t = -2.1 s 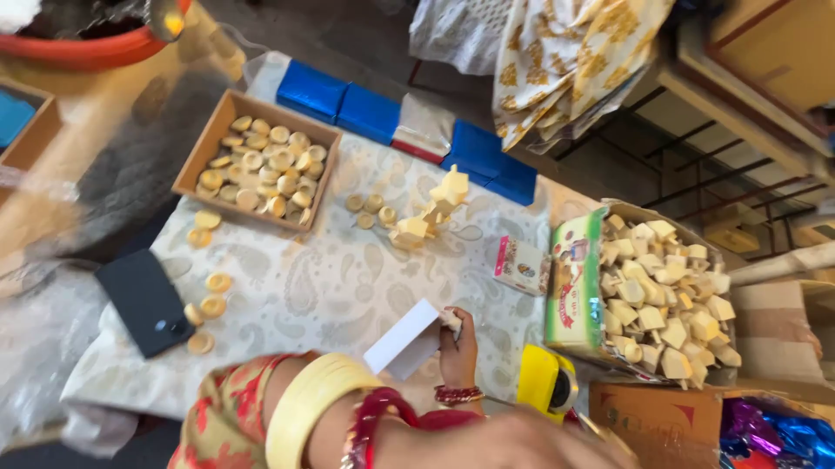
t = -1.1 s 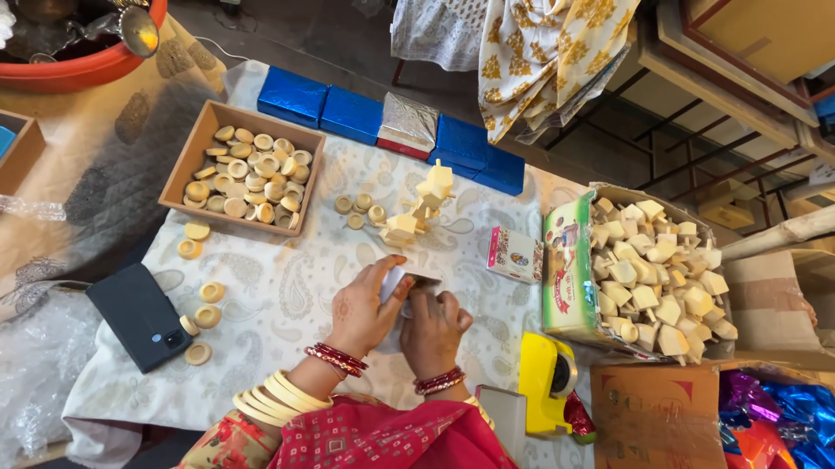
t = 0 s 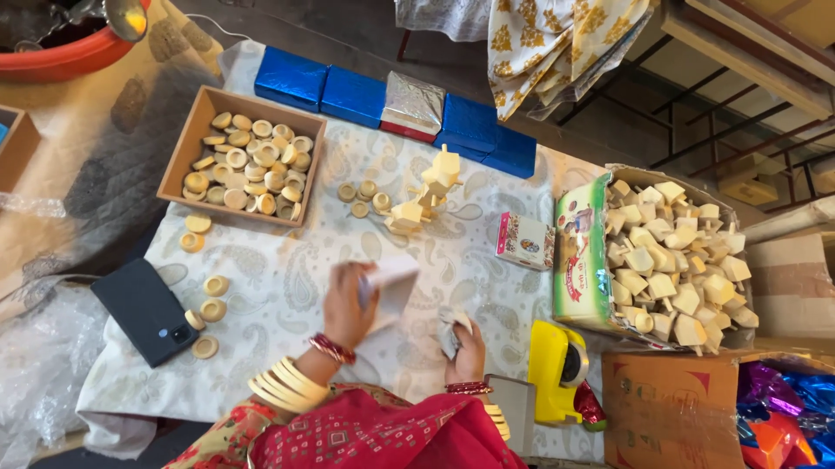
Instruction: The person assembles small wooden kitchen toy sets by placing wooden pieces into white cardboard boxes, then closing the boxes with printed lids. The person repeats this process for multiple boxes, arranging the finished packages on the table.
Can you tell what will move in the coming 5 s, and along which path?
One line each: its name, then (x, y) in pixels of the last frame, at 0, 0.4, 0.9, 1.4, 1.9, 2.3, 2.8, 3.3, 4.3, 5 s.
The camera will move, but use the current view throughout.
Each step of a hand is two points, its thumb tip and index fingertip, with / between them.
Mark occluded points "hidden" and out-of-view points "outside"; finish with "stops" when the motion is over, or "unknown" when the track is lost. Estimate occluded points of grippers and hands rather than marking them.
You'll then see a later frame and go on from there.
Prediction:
white cardboard box base: (389, 293) (405, 316) (397, 285) stops
small white wiping cloth: (457, 326) (443, 318) (430, 325) (433, 320) stops
faceted wooden toy with peg: (407, 214) (407, 214) (407, 214) (399, 219) (385, 276) (391, 274) (381, 296) (391, 301) stops
left hand: (376, 285)/(370, 267) (390, 294)/(397, 276) (389, 236)/(379, 205) (394, 237)/(391, 214) (381, 291)/(377, 270) (375, 285)/(384, 264) (381, 315)/(367, 285) (392, 331)/(384, 291) (372, 211)/(375, 195) (365, 212)/(384, 196)
right hand: (456, 327)/(454, 313) (448, 323)/(452, 318) (430, 331)/(439, 316) stops

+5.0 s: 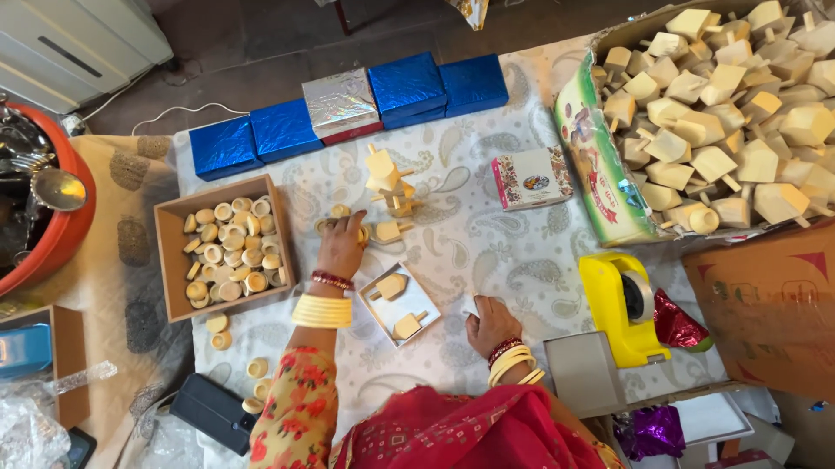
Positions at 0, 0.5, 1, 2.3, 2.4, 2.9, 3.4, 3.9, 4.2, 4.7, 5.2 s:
white cardboard box base: (399, 304) (399, 304) (399, 304) (399, 304) (399, 304) (398, 306) (389, 315) (375, 317) stops
small white wiping cloth: (470, 306) (471, 305) (470, 304) (470, 303) (470, 302) (488, 318) (545, 376) (443, 368) (440, 365) (436, 360) (442, 318)
red and orange printed lid: (583, 374) (583, 374) (583, 374) (583, 374) (583, 374) (583, 374) (575, 367) (443, 391) (438, 342) (425, 341) (435, 336)
faceted wooden toy with peg: (407, 326) (407, 326) (407, 326) (407, 326) (407, 326) (404, 325) (397, 335) (383, 340) stops
faceted wooden toy with peg: (390, 285) (390, 285) (390, 285) (390, 285) (390, 285) (396, 283) (389, 292) (378, 298) stops
small round wooden dish: hidden hidden (418, 305) (418, 305) (418, 305) (411, 303) (401, 315) stops
small round wooden dish: hidden hidden (397, 313) (391, 313) (390, 313) (389, 310) (381, 320) (371, 325) stops
left hand: (357, 238)/(366, 213) (423, 311)/(422, 299) (408, 325)/(397, 302) (426, 326)/(405, 288) (418, 330)/(391, 287) (412, 339)/(368, 296) (405, 331)/(365, 308) (436, 348)/(468, 323) (394, 324)/(438, 319) (394, 322)/(417, 292) (418, 313)/(433, 291)
right hand: (474, 315)/(477, 299) (476, 314)/(479, 298) (477, 314)/(478, 299) (476, 312)/(478, 297) (475, 312)/(478, 296) (491, 324)/(490, 316) (544, 382)/(554, 364) (438, 382)/(432, 366) (448, 380)/(424, 368) (450, 357)/(435, 344) (454, 332)/(445, 316)

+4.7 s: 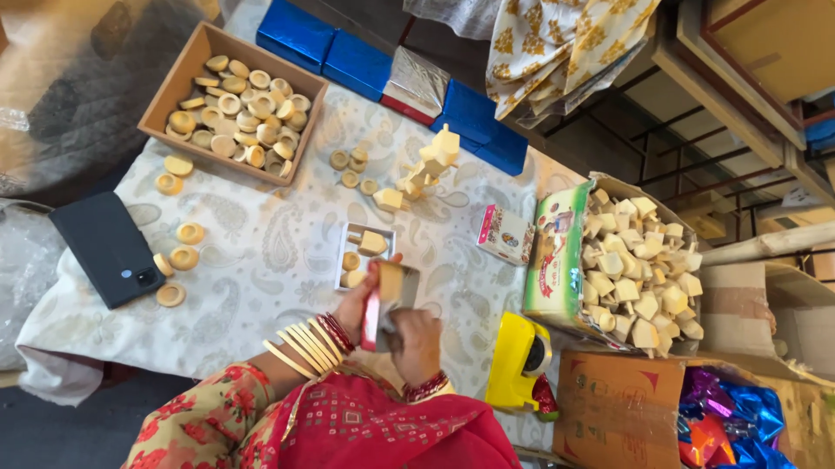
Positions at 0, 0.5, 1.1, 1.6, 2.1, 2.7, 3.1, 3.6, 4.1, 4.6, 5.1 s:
small white wiping cloth: (389, 326) (413, 295) (425, 301) (460, 345) (433, 312) (417, 311) (466, 287) (459, 295) (437, 312) (426, 315) (450, 333)
red and orange printed lid: (390, 305) (396, 306) (406, 296) (420, 311) (442, 285) (432, 285) (421, 321) (428, 297) (419, 284) (372, 285) (355, 253)
left hand: (378, 273)/(402, 263) (398, 279)/(411, 271) (400, 269)/(418, 254) (385, 253)/(414, 255) (419, 311)/(428, 288) (380, 275)/(423, 288) (404, 330)/(416, 297) (389, 283)/(414, 273) (388, 279)/(394, 247) (347, 287)/(348, 256) (338, 263)/(324, 239)
right hand: (401, 329)/(398, 311) (413, 311)/(416, 293) (424, 316)/(425, 298) (423, 353)/(426, 338) (416, 341)/(419, 310) (389, 346)/(390, 317) (459, 301)/(461, 291) (418, 325)/(433, 294) (406, 344)/(400, 333) (424, 322)/(431, 311) (382, 249)/(401, 238)

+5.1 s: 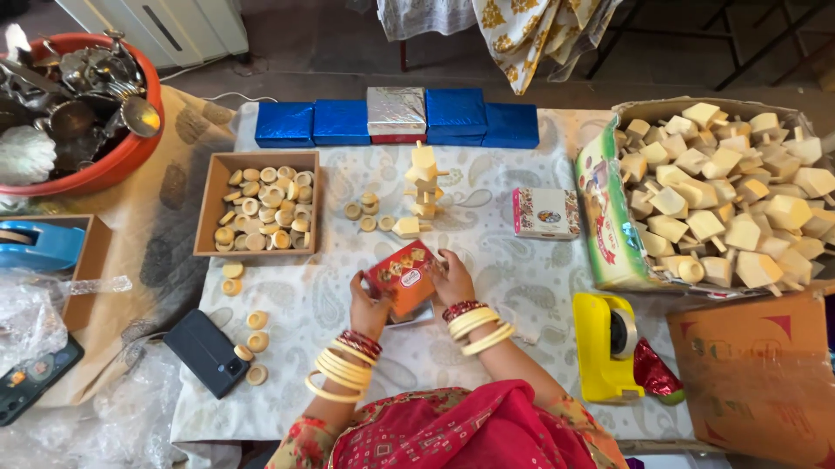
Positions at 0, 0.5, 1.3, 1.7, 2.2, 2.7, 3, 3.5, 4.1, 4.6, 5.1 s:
small white wiping cloth: (522, 332) (522, 332) (522, 332) (522, 332) (547, 355) (535, 343) (538, 343) (538, 338) (541, 347) stops
red and orange printed lid: (404, 279) (402, 290) (400, 301) (410, 302) (445, 297) (533, 269) (556, 257) (563, 248) stops
left hand: (391, 293)/(373, 276) (396, 321)/(380, 317) (372, 310)/(361, 296) (383, 310)/(367, 290) (434, 326)/(418, 287) (517, 298)/(512, 259) (538, 288)/(538, 253) (499, 295)/(487, 261) (393, 311)/(388, 305) unknown
right hand: (426, 267)/(441, 251) (401, 264)/(394, 251) (416, 295)/(408, 269) (438, 315)/(438, 282) (545, 360)/(544, 349) (536, 357)/(534, 339) (540, 357)/(539, 340) (539, 352)/(537, 336) (642, 425)/(645, 414) outside outside

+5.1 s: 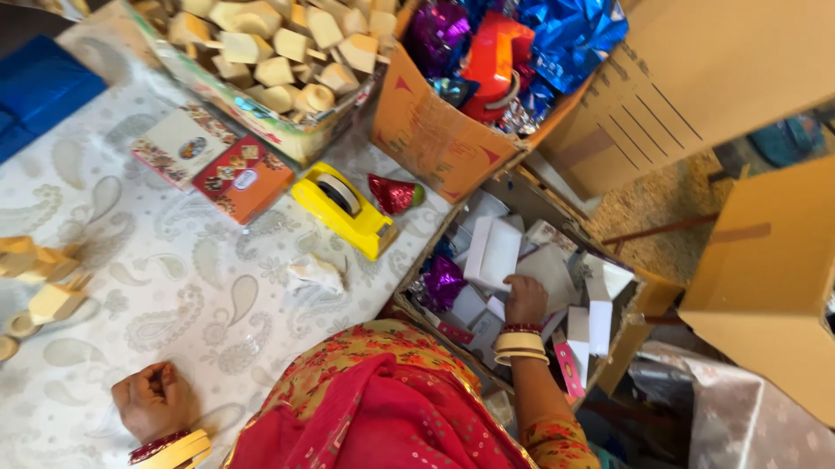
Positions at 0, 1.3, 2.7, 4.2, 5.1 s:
small white wiping cloth: (316, 274) (316, 274) (316, 274) (197, 394) (198, 339)
pink-edged box lid: (549, 276) (447, 240) (255, 312) stops
white cardboard box base: (493, 253) hidden (383, 299) (212, 323) (193, 306)
left hand: (186, 434)/(179, 434) (175, 397)/(170, 393) (163, 403)/(157, 399) (152, 375)/(174, 343) (149, 369)/(158, 330)
right hand: (516, 285)/(508, 279) (440, 272)/(431, 270) (371, 299)/(375, 280) (225, 399)/(177, 388) (226, 349)/(183, 317)

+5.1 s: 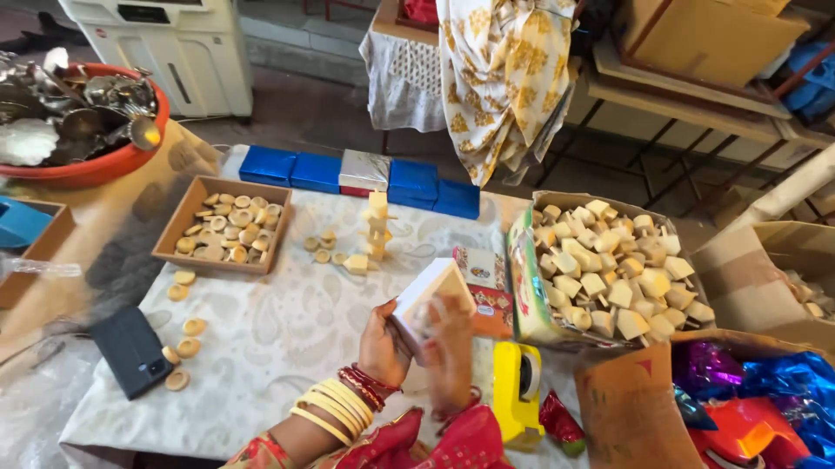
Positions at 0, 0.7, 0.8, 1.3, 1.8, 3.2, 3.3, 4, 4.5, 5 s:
small white wiping cloth: (428, 317) (388, 320) (417, 300) (415, 306) (405, 335) hidden hidden hidden hidden hidden
white cardboard box base: (433, 306) (435, 309) (413, 324) (417, 325) (399, 331) (375, 337) (378, 336) (383, 346) (389, 342) (376, 315)
left hand: (388, 306)/(409, 298) (377, 303)/(414, 311) (378, 309)/(414, 313) (375, 313)/(374, 324) (354, 296)/(382, 306) (357, 313)/(357, 304) (364, 317)/(361, 308) (364, 324)/(367, 316) (370, 316)/(365, 308) (368, 306)/(358, 298)
right hand: (438, 332)/(446, 300) (400, 321)/(403, 309) (423, 312)/(421, 300) (442, 347)/(427, 345) (423, 331)/(425, 341) (361, 347)/(351, 335) (370, 336)/(362, 323) (375, 348)/(369, 336) (366, 354)/(361, 347) (392, 333)/(391, 324)

